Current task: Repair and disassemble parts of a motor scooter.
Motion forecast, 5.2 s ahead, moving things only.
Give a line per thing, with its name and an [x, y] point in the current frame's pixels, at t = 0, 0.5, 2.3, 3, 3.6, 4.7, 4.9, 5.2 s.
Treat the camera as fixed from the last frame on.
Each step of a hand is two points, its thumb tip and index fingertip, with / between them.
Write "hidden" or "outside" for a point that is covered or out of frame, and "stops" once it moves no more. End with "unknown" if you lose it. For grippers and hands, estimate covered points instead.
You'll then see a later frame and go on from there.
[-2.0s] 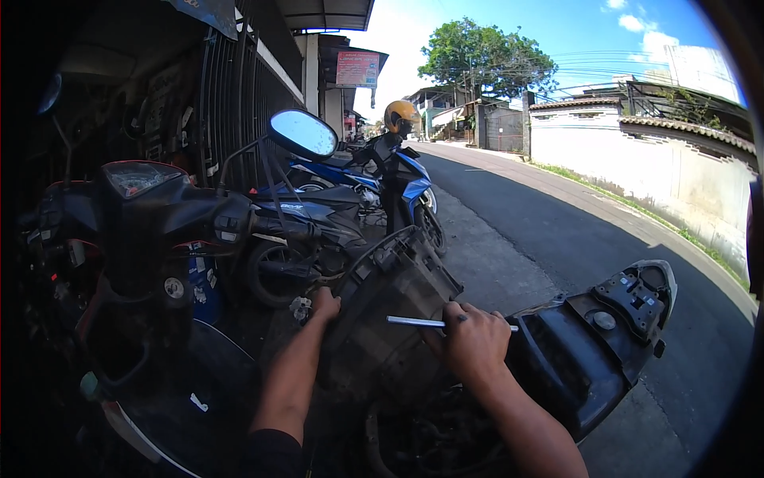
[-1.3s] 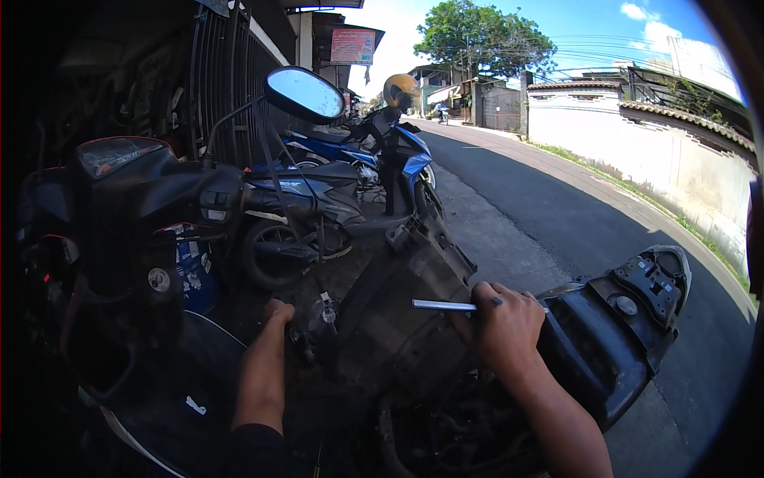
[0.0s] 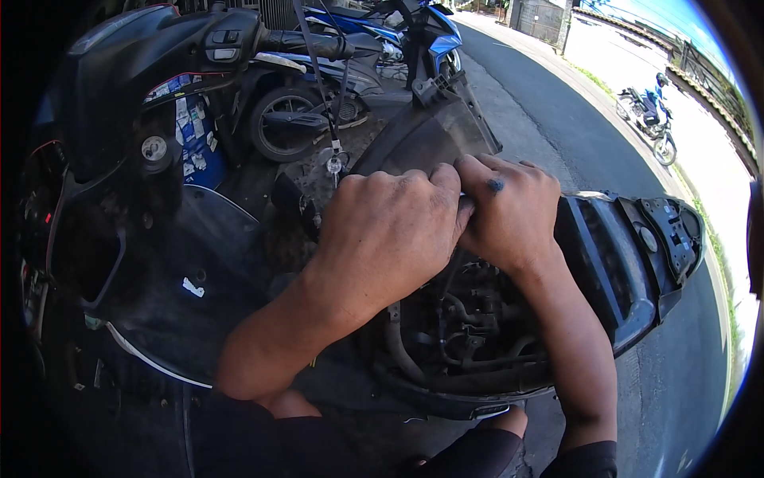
steel T-handle socket wrench: [474, 186] [464, 235] [488, 225] [465, 207] [467, 206] [316, 324] [323, 327] [327, 337]
left hand: [458, 207]/[432, 197] [488, 270]/[438, 268] [459, 266]/[450, 255] [453, 262]/[442, 258] [456, 265]/[451, 249] [327, 345]/[324, 346] [334, 346]/[328, 345] [301, 340]/[303, 337]
right hand: [461, 201]/[470, 184] [418, 191]/[429, 183] [454, 222]/[471, 214] [442, 219]/[462, 211] [456, 216]/[466, 213] [435, 277]/[455, 272] [378, 344]/[389, 335] [346, 364]/[352, 357]

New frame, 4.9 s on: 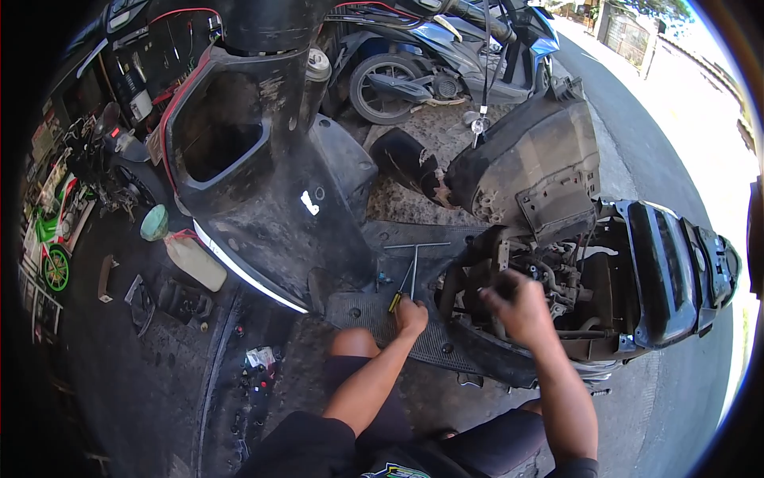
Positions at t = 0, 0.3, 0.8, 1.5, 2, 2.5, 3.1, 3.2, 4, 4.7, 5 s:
yellow-handled screwdriver: [400, 290] [400, 290] [400, 290] [405, 284] [523, 354] [539, 338] [514, 334] [515, 338] [384, 303] stops
left hand: [416, 300]/[408, 298] [387, 287]/[388, 284] [375, 283]/[366, 277] [400, 301]/[391, 294] [509, 342]/[503, 337] [529, 310]/[521, 313] [525, 308]/[516, 317] [526, 311]/[518, 319] [511, 282]/[513, 273] [532, 287]/[527, 282] [527, 290]/[526, 285]
right hand: [487, 292]/[494, 288] [427, 317]/[433, 312] [536, 318]/[539, 317] [460, 379]/[464, 381] [498, 382]/[517, 362] [533, 360]/[535, 348] [518, 349]/[506, 338] [518, 356]/[507, 344] [520, 300]/[524, 316] [521, 315]/[519, 320] [521, 322]/[518, 325]

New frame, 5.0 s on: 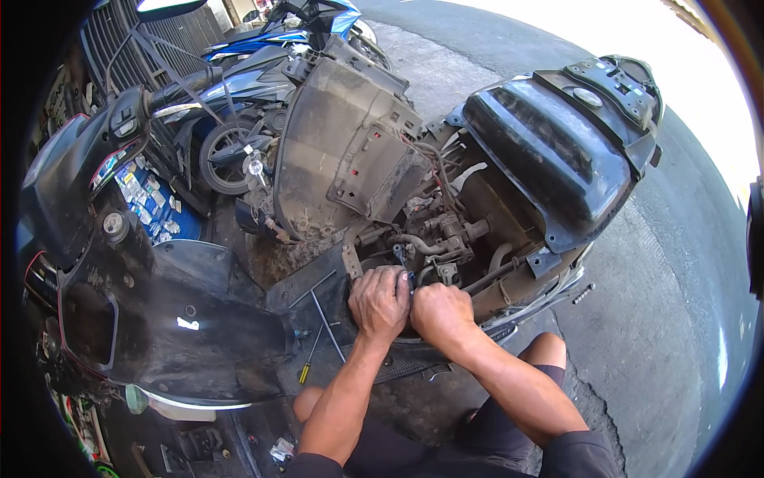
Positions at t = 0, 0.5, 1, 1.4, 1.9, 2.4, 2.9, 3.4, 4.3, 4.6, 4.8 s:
left hand: [403, 275]/[400, 271] [394, 300]/[388, 298] [401, 326]/[398, 322] [395, 257]/[403, 239] [402, 265]/[398, 237] [406, 259]/[406, 234] [407, 256]/[408, 240] [400, 255]/[407, 242] [402, 266]/[396, 246] [398, 265]/[392, 243] [401, 261]/[391, 239]
right hand: [423, 305]/[427, 308] [421, 316]/[429, 312] [436, 313]/[430, 303] [432, 255]/[433, 239] [426, 247]/[430, 249] [425, 248]/[430, 250] [423, 251]/[431, 241] [415, 251]/[427, 238] [424, 256]/[438, 249] stops

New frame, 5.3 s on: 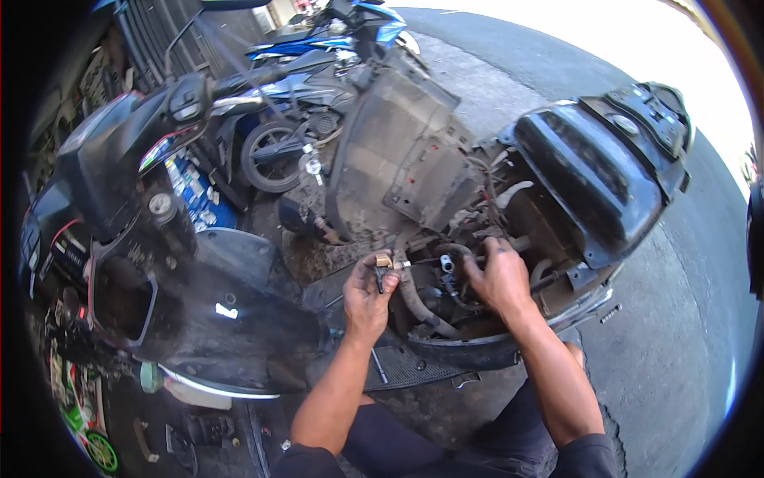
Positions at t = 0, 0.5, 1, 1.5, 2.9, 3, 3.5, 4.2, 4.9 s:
fuel injector with beige connector: [382, 261] [379, 333] [396, 358] [362, 347] [344, 354] [344, 354] [344, 354] [355, 345] [354, 351]
teal fuel injector: [335, 333] [335, 333] [335, 333] [335, 333] [357, 365] [359, 366] [375, 382] [373, 357] [342, 364]
dark metal injector cap: [381, 278] [375, 351] [393, 368] hidden hidden hidden hidden hidden hidden
left hand: [398, 275]/[387, 254] [384, 349]/[390, 321] [395, 369]/[408, 353] [369, 342]/[355, 360] [367, 372]/[357, 361] [368, 374]/[359, 363] [382, 388]/[371, 377] [364, 345]/[356, 343] [357, 350]/[354, 344]
right hand: [470, 257]/[486, 247] [403, 351]/[396, 321] [417, 373]/[417, 352] [410, 383]/[418, 366] [381, 369]/[378, 351] [382, 371]/[379, 353] [397, 383]/[400, 374] [378, 363]/[381, 348] [368, 359]/[375, 352]

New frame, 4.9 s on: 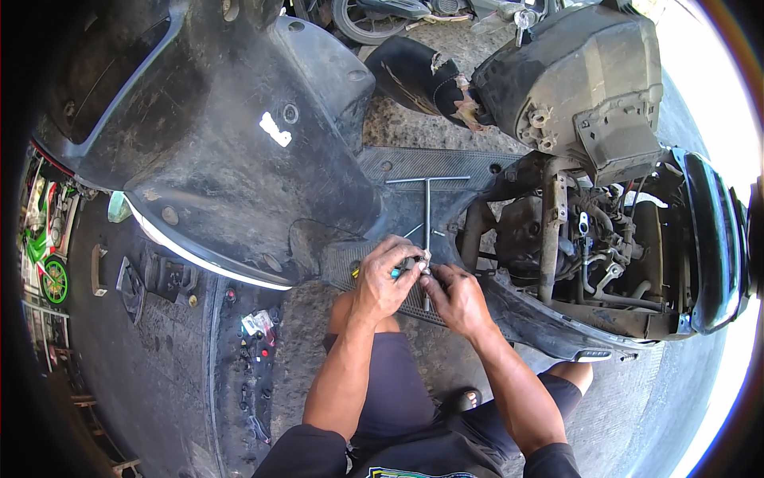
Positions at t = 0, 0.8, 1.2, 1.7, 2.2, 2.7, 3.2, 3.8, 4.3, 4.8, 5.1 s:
fuel injector with beige connector: [420, 263] hidden hidden [402, 253] stops
teal fuel injector: [398, 272] [408, 258] [433, 281] [456, 320] [443, 304] [454, 319] [458, 324] [466, 334] [464, 332] [475, 328] [489, 322]
dark metal injector cap: hidden hidden hidden hidden [482, 320] [489, 330] [475, 338] [459, 339] [458, 333] [462, 328] [471, 316]
left hand: [422, 262]/[420, 252] [398, 236]/[404, 245] [415, 259]/[424, 269] [450, 312]/[446, 290] [420, 284]/[445, 291] [427, 297]/[450, 302] [430, 302]/[458, 306] [428, 308]/[459, 310] [426, 311]/[456, 309] [442, 322]/[474, 304] [479, 327]/[491, 313]
right hand: [426, 278]/[432, 271] [433, 282]/[440, 268] [437, 291]/[445, 275] [457, 297]/[457, 326] [486, 324]/[471, 309] [498, 337]/[499, 320] [487, 350]/[492, 323] [468, 354]/[475, 326] [463, 349]/[473, 326] [469, 340]/[481, 318] [475, 338]/[483, 319]

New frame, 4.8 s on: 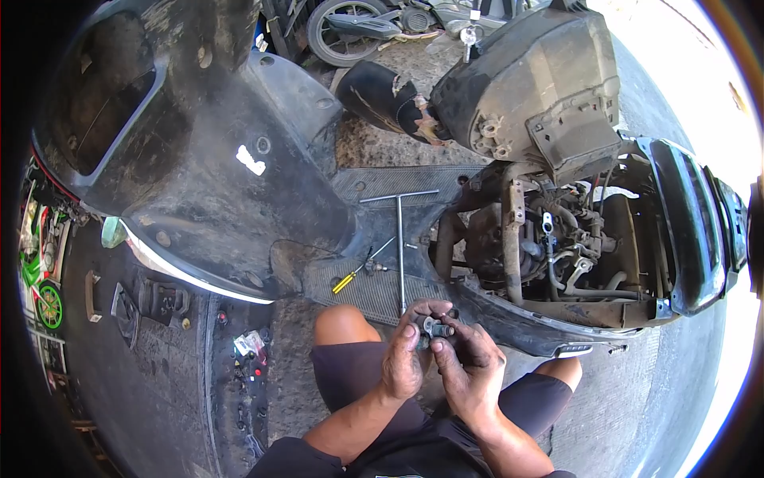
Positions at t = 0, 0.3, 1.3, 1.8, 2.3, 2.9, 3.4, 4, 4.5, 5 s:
teal fuel injector: [436, 329] [443, 322] [478, 310] [427, 335] hidden hidden [457, 288] [548, 271] [561, 217] [550, 216]
dark metal injector cap: [430, 331] [436, 319] [473, 305] hidden hidden hidden [454, 286] hidden hidden hidden
left hand: [409, 326]/[440, 308] [443, 328]/[455, 315] [478, 306]/[481, 298] [427, 321]/[430, 322] [377, 394]/[373, 401] [422, 347]/[417, 347] [455, 286]/[459, 274] [558, 252]/[538, 250] [563, 202]/[550, 207] [551, 204]/[534, 205]
right hand: [438, 342]/[448, 320] [444, 339]/[451, 322] [529, 339]/[542, 325] [640, 288]/[646, 278] [635, 285]/[639, 288] [636, 294]/[640, 293] [634, 276]/[645, 284] [541, 296]/[563, 270] [574, 244]/[584, 239] [573, 229]/[572, 224]

